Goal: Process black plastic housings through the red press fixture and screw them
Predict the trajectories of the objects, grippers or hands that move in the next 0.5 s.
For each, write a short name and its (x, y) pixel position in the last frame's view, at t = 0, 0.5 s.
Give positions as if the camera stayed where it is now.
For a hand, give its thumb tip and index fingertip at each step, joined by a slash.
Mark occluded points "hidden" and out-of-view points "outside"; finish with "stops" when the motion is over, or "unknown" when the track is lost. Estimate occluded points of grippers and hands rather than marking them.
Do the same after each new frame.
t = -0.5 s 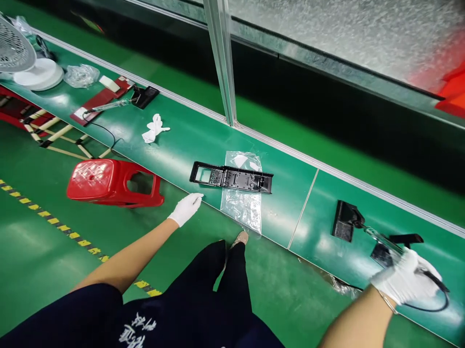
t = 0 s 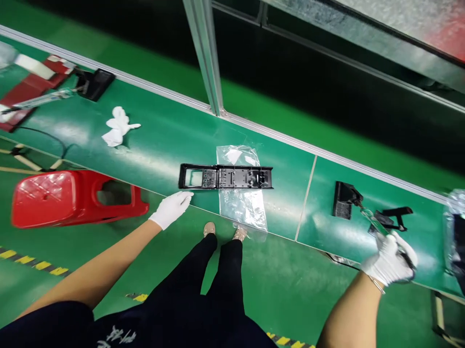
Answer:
green press lever with black handle: (376, 223) (372, 232)
right hand: (386, 237)/(388, 235) (369, 243)/(372, 244)

